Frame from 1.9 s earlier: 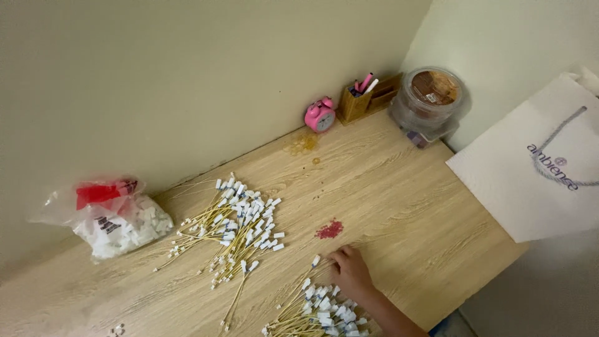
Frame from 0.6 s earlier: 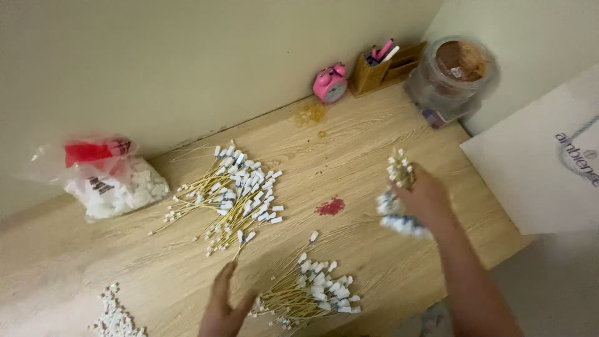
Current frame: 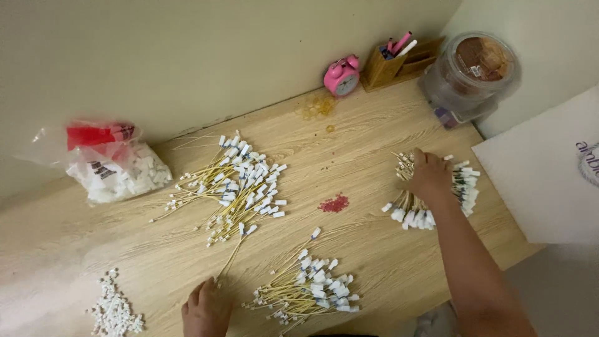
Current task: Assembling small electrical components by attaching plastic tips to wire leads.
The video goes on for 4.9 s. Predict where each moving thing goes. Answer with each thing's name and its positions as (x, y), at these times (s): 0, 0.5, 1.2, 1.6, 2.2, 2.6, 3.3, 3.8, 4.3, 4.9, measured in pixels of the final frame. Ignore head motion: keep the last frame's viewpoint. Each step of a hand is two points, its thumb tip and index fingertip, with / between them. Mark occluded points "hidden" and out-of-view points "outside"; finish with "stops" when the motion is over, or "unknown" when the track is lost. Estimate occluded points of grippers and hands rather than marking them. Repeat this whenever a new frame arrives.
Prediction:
bundle of yellow wires with white connectors: (432, 192) (418, 194) stops
yellow wire with white connector: hidden (196, 261) (211, 277) (204, 275) (270, 269) (298, 261) hidden hidden hidden hidden
yellow wire with white connector: (234, 253) (234, 253) (234, 253) (234, 253) (234, 253) (234, 253) (234, 253) (234, 253) (219, 262) (214, 268)
yellow wire with white connector: (297, 250) (297, 250) (297, 250) (297, 250) (297, 250) (297, 250) (297, 250) (297, 250) (297, 250) (235, 310)
left hand: (230, 300)/(210, 279) (220, 274)/(215, 268) (186, 293)/(179, 287) (201, 277)/(198, 274) (265, 276)/(262, 274) (246, 287)/(247, 284) (228, 254)/(223, 250) (234, 249)/(225, 237) (196, 289)/(191, 283) (198, 300)/(191, 295)
right hand: (398, 186)/(419, 149) (338, 238)/(348, 215) (323, 255)/(323, 243) (309, 267)/(309, 253) (275, 274)/(272, 262) (337, 243)/(334, 237) (336, 226)/(340, 219) (335, 228)/(334, 216) (322, 242)/(321, 229) (302, 251)/(299, 239)

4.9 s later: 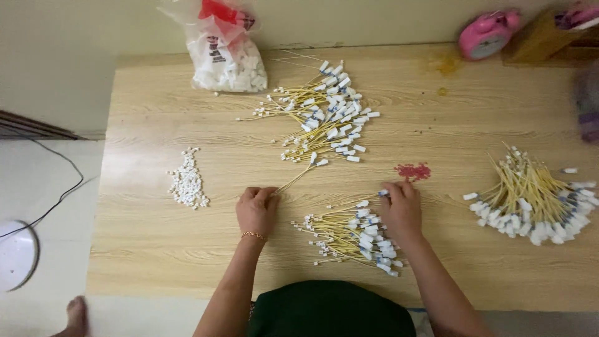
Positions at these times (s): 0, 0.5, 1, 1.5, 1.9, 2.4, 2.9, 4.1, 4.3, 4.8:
left hand: (277, 197)/(273, 190) (275, 193)/(269, 187) (278, 188)/(274, 186) (278, 187)/(271, 186) (274, 192)/(269, 188) (274, 191)/(270, 188) (274, 191)/(270, 187) (278, 187)/(271, 179) (280, 184)/(276, 180) (276, 182)/(272, 181)
right hand: (383, 198)/(385, 186) (381, 202)/(382, 193) (378, 205)/(379, 198) (385, 206)/(380, 198) (391, 201)/(385, 189) (376, 203)/(377, 193) (371, 205)/(373, 197) (410, 186)/(414, 187) (412, 186)/(415, 186) (414, 190)/(416, 191)

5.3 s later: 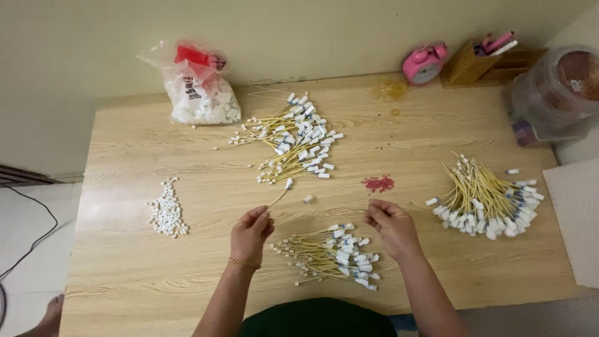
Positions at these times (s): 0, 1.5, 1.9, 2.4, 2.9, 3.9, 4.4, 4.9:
yellow wire with white connector: (287, 206) (327, 230) (326, 233) (326, 240) hidden hidden hidden hidden
yellow wire with white connector: (277, 199) (277, 199) (277, 199) (277, 199) (274, 209) (344, 213) (329, 228) (321, 232)
left hand: (264, 216)/(264, 210) (314, 231)/(312, 216) (311, 231)/(309, 215) (304, 247)/(304, 231) (254, 230)/(246, 219) (307, 220)/(308, 216) (312, 227)/(310, 219) (308, 229)/(307, 220)
right hand: (373, 209)/(370, 204) (323, 232)/(326, 225) (321, 237)/(319, 232) (316, 245)/(315, 241) (374, 208)/(382, 209) (334, 222)/(330, 216) (323, 230)/(323, 224) (321, 231)/(322, 225)

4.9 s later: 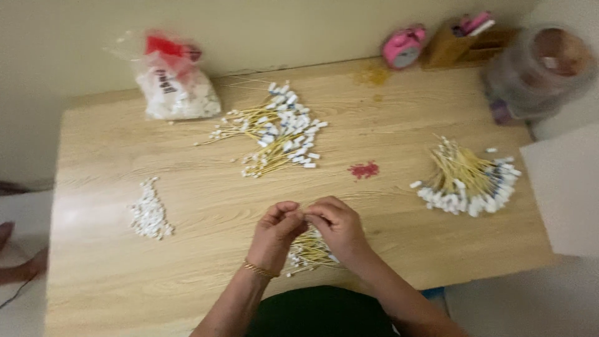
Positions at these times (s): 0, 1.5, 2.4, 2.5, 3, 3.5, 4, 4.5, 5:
yellow wire with white connector: hidden (276, 174) (303, 190) (299, 198) (300, 208) (311, 215) (314, 219) (308, 225) hidden
left hand: (296, 216)/(295, 207) (259, 185)/(255, 182) (273, 202)/(273, 198) (273, 204)/(274, 200) (288, 210)/(288, 201) (295, 216)/(291, 201) (297, 219)/(295, 202) (294, 227)/(292, 208) (275, 229)/(274, 222)
right hand: (308, 217)/(309, 211) (360, 194)/(363, 194) (312, 203)/(309, 202) (312, 205)/(308, 204) (307, 212)/(304, 207) (305, 217)/(305, 209) (307, 221)/(308, 217) (305, 229)/(302, 226) (345, 191)/(345, 183)

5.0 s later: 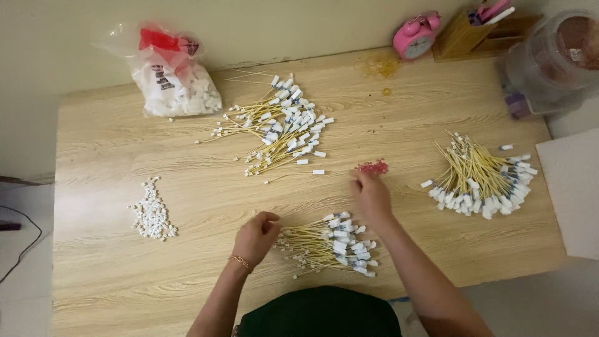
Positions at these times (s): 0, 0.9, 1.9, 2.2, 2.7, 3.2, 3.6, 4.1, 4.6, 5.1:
yellow wire with white connector: (294, 174) (286, 175) (308, 209) (308, 214) (317, 222) (316, 224) (312, 224) (299, 224) hidden hidden
left hand: (279, 225)/(277, 217) (264, 186)/(262, 186) (298, 204)/(301, 197) (297, 205)/(295, 193) (297, 208)/(294, 194) (301, 215)/(299, 197) (300, 215)/(298, 197) (293, 221)/(293, 206) (255, 182)/(252, 176) (255, 183)/(251, 182)
right hand: (350, 184)/(350, 176) (356, 176)/(352, 177) (322, 209)/(318, 204) (316, 212)/(313, 206) (310, 217)/(311, 211) (309, 221)/(311, 214) (308, 221)/(307, 215) (301, 223)/(298, 219) (352, 180)/(353, 172) (353, 171)/(358, 170)

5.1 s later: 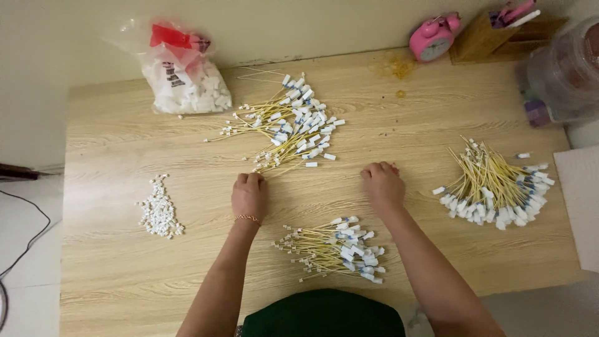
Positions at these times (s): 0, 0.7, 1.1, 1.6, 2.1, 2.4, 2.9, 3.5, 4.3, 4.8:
yellow wire with white connector: (285, 169) (311, 184) (335, 195) (333, 198) (319, 209) (320, 212) (316, 217) hidden hidden hidden
left hand: (264, 180)/(260, 179) (282, 200)/(283, 195) (296, 204)/(295, 195) (300, 206)/(296, 194) (303, 210)/(299, 196) (305, 212)/(302, 199) (301, 217)/(301, 201) (277, 213)/(273, 208) (264, 182)/(261, 181) (263, 189)/(259, 186)
right hand: (364, 172)/(368, 171) (320, 204)/(316, 202) (315, 215)/(312, 208) (317, 212)/(317, 207) (314, 214)/(314, 207) (315, 216)/(319, 211) (316, 222)/(310, 217) (372, 180)/(373, 170) (362, 183)/(364, 180) (361, 168)/(365, 168)

